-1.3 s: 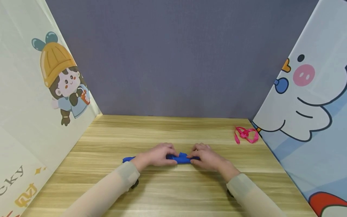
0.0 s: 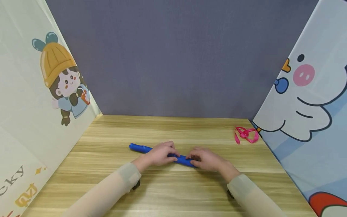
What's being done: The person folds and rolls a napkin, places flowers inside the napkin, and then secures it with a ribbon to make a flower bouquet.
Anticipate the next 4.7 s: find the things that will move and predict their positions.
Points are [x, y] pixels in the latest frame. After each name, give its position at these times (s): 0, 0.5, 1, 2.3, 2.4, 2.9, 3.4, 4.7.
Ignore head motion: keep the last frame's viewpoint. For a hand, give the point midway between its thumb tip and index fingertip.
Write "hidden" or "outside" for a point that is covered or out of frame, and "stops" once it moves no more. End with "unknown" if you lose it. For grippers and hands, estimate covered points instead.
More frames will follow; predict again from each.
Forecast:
blue cloth napkin: [172, 156] [175, 155] [180, 152] stops
pink ribbon: [246, 134] [246, 134] [246, 134] [246, 134] [246, 134] [246, 134] [245, 134] [217, 132]
right hand: [189, 162] [188, 166] [187, 171] [208, 152] [219, 146] [253, 136] [253, 142] [223, 124]

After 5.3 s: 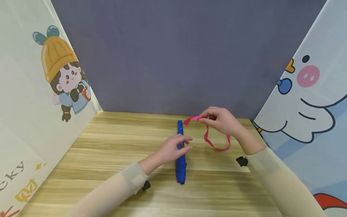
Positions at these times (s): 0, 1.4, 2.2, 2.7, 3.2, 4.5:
pink ribbon: [207, 132] [192, 131] [186, 126] [186, 128] [186, 145] [183, 135]
left hand: [193, 145] [189, 141] [171, 133] [168, 131] [172, 133] [169, 134]
right hand: [202, 122] [210, 109] [231, 112] [228, 127] [225, 145] [195, 138]

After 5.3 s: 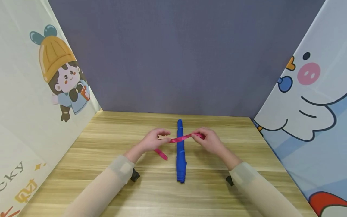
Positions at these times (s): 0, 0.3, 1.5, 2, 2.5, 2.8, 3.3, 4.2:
pink ribbon: [182, 139] [183, 137] [183, 136] [182, 135] [181, 127] [182, 117] [182, 119] [184, 128]
left hand: [172, 138] [184, 138] [172, 136] [169, 136] [169, 127] [172, 121] [178, 123] [180, 133]
right hand: [193, 137] [191, 137] [201, 138] [202, 136] [201, 128] [198, 122] [187, 123] [184, 133]

